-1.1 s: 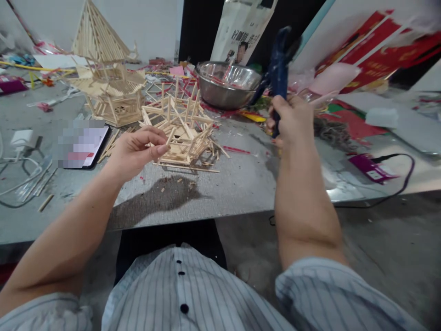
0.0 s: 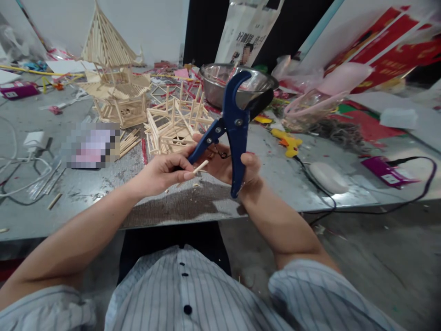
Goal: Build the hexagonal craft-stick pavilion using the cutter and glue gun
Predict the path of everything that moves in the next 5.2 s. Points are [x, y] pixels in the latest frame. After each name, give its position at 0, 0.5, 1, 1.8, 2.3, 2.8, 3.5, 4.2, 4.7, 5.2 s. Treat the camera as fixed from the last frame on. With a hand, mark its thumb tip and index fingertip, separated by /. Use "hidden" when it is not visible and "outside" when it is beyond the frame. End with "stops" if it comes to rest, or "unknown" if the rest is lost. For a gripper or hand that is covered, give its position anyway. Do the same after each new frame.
blue pipe cutter: [234, 121] [304, 119] [274, 123] [238, 133] [263, 153] [256, 142] [206, 149] [199, 156] [241, 135] [235, 139]
short wooden stick: [200, 167] [206, 175] [199, 182] [208, 188] [199, 188] [191, 170] [182, 147] [184, 161] [199, 172] [195, 164]
left hand: [202, 177]/[191, 180] [205, 184]/[198, 186] [198, 185]/[195, 188] [208, 194]/[204, 197] [201, 198]/[192, 195] [198, 176]/[188, 178] [181, 153]/[175, 161] [188, 161]/[177, 166] [194, 177]/[190, 180] [195, 179]/[195, 182]
right hand: [240, 158]/[204, 151] [304, 137]/[237, 138] [270, 133]/[230, 137] unknown

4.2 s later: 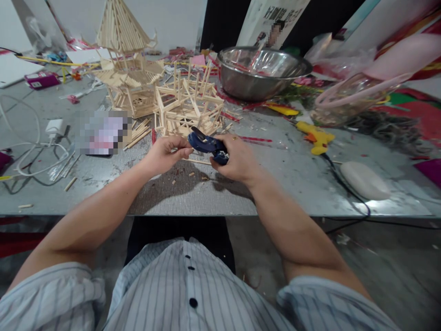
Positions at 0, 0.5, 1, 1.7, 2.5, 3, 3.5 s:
blue pipe cutter: [208, 145] [258, 117] [252, 123] [240, 126] [214, 148] [213, 148] [210, 146]
short wooden stick: [192, 151] [208, 164] [204, 154] [199, 140] [198, 148] stops
left hand: [196, 151]/[185, 157] [202, 169]/[198, 171] [203, 170]/[203, 174] [194, 146]/[190, 150] [199, 151]/[191, 158] stops
right hand: [212, 160]/[208, 141] [250, 133]/[228, 131] [240, 131]/[242, 118] [230, 148]/[234, 115] [216, 164]/[207, 143] [213, 161]/[211, 147] [213, 159]/[215, 149]

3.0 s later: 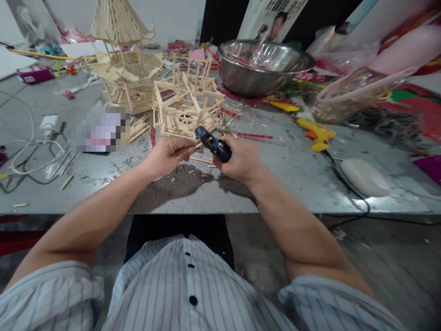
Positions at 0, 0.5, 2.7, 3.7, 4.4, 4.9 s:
blue pipe cutter: [213, 144] [210, 142] [247, 117] [252, 134] [227, 132] [223, 134]
short wooden stick: [197, 146] [195, 144] [190, 113] [207, 134] stops
left hand: [200, 149]/[194, 158] [198, 148]/[193, 156] [183, 114]/[186, 110] [200, 122]/[194, 130] [199, 143]/[199, 146] [200, 140]/[200, 140]
right hand: [213, 159]/[211, 144] [213, 156]/[214, 146] [233, 135]/[234, 128] [220, 143]/[220, 138] [220, 147]/[220, 130] [219, 148]/[219, 129]

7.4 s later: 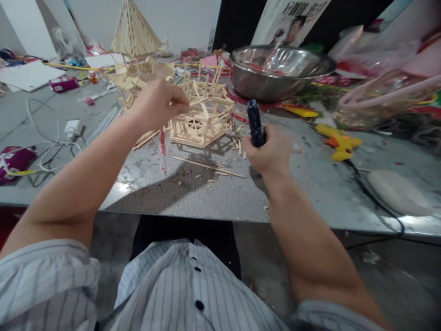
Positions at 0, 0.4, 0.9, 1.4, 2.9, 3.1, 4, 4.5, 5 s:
blue pipe cutter: [256, 123] [257, 125] [255, 126] [255, 127] [229, 141] [226, 143] [224, 145] stops
short wooden stick: [194, 103] hidden hidden hidden [209, 143] [209, 144] stops
left hand: [188, 107]/[183, 110] [190, 114]/[189, 111] [189, 117]/[191, 112] [189, 116]/[188, 111] [200, 146]/[200, 146] [201, 146]/[201, 147] [203, 148]/[202, 148] stops
right hand: [243, 138]/[248, 132] [243, 141]/[253, 140] [243, 143]/[249, 140] [240, 144]/[247, 139] [227, 155]/[229, 135] [225, 157]/[225, 138] [222, 159]/[221, 142] stops

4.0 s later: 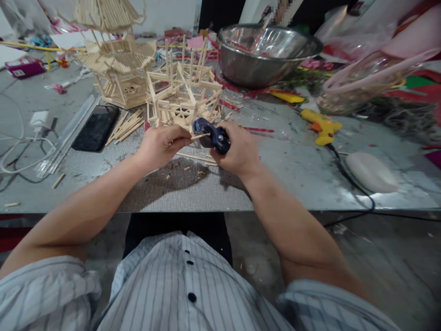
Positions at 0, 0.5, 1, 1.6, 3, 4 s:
blue pipe cutter: [212, 135] [212, 135] [211, 135] [209, 136] [237, 117] [235, 117]
short wooden stick: [198, 136] [199, 136] [195, 137] [193, 138] hidden [180, 108]
left hand: [190, 139]/[189, 139] [190, 140]/[190, 140] [189, 141]/[190, 142] [188, 141]/[190, 144] [172, 100]/[172, 98] [175, 105]/[173, 100]
right hand: [211, 150]/[209, 131] [211, 150]/[209, 130] [211, 150]/[210, 133] [212, 150]/[213, 136] [226, 133]/[231, 121] [225, 134]/[230, 125]

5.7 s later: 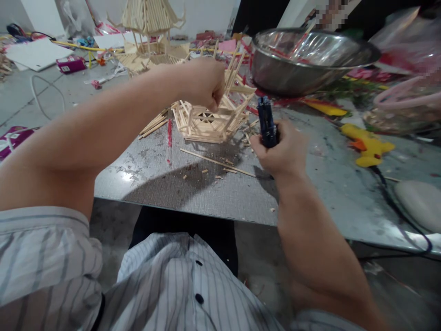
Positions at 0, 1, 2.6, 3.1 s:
blue pipe cutter: [267, 122] [266, 122] [276, 140] [276, 140]
yellow glue gun: [369, 145] [369, 145] [369, 145] [367, 125]
left hand: [213, 109]/[214, 105] [215, 108]/[215, 106] [216, 90]/[208, 103] [203, 82]/[200, 93]
right hand: [252, 139]/[258, 130] [252, 137]/[257, 127] [402, 152]/[404, 158] [348, 138]/[381, 135]

